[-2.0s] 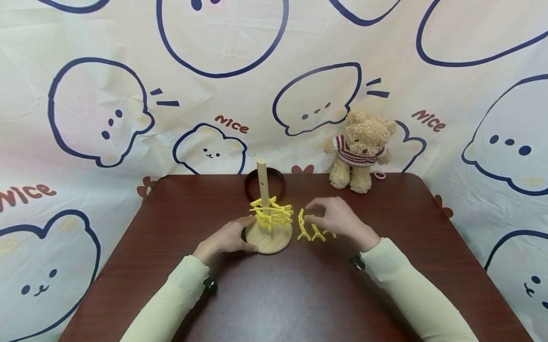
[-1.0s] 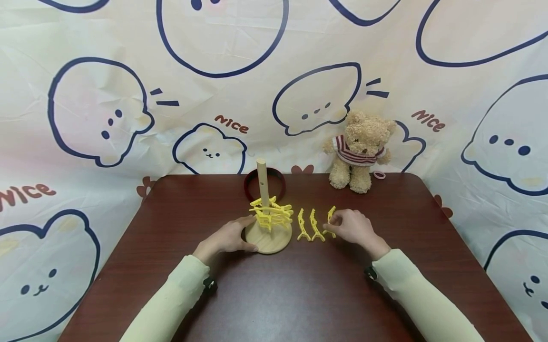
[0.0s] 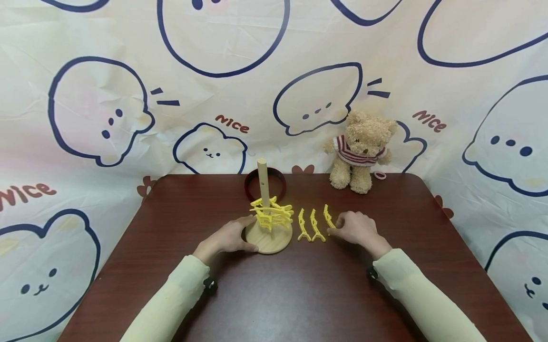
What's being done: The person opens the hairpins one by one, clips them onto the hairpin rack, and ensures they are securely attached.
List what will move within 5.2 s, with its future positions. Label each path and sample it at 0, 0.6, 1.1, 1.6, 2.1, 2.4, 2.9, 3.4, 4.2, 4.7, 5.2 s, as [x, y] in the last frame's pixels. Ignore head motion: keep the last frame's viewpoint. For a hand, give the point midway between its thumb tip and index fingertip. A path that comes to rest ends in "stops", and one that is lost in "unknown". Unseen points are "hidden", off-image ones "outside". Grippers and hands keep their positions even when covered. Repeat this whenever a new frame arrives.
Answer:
yellow alligator hair clip: [329, 219] [330, 220] [331, 217] [332, 210] [323, 201] [317, 199] [306, 199] [294, 201] [276, 202] [270, 201] [269, 200]
right hand: [327, 231] [329, 235] [333, 230] [337, 218] [328, 208] [323, 206] [318, 204] [308, 203] [287, 201] [282, 202] [280, 202]

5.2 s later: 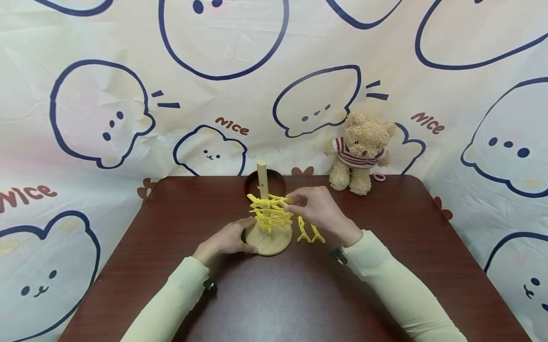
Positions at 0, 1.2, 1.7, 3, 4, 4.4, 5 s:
yellow alligator hair clip: [314, 229] [314, 229] [314, 229] [314, 226] [316, 225] [318, 224] [318, 215]
right hand: [280, 204] [286, 204] [300, 213] [310, 236] [321, 238] [323, 235] [324, 221]

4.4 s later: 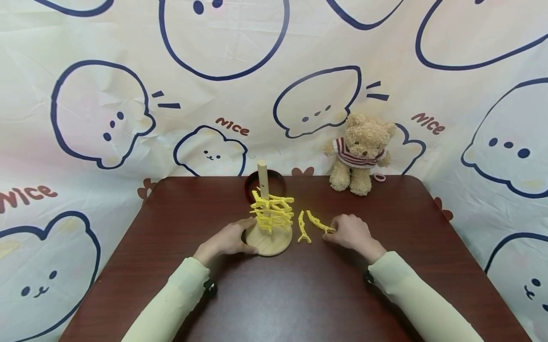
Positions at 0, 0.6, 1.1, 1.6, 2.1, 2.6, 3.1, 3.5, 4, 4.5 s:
yellow alligator hair clip: [319, 224] [318, 215] [315, 202] [308, 194] [302, 193] [287, 196] [276, 196] [270, 194] [268, 193] [272, 191]
right hand: [323, 236] [324, 222] [320, 208] [318, 201] [315, 196] [301, 197] [289, 196] [283, 195] stops

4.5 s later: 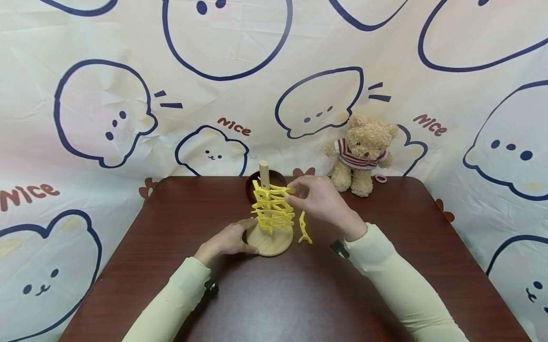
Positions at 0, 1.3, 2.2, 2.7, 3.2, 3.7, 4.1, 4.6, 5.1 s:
yellow alligator hair clip: [303, 227] [303, 227] [303, 227] [303, 227] [303, 225] [302, 225] [302, 224] [305, 222] [310, 211]
right hand: [281, 194] [301, 203] [300, 233] [299, 239] [305, 237] [307, 237] [308, 234] [311, 226] [316, 215]

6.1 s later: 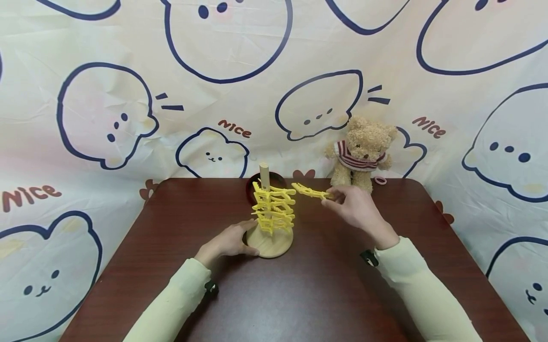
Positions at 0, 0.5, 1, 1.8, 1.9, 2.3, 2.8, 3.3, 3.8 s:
yellow alligator hair clip: [313, 193] [309, 183] [304, 182] [287, 187] [285, 187] [275, 186] [268, 184] [272, 182] [274, 181]
right hand: [320, 199] [324, 189] [320, 187] [301, 189] [299, 189] [289, 189] [282, 187] stops

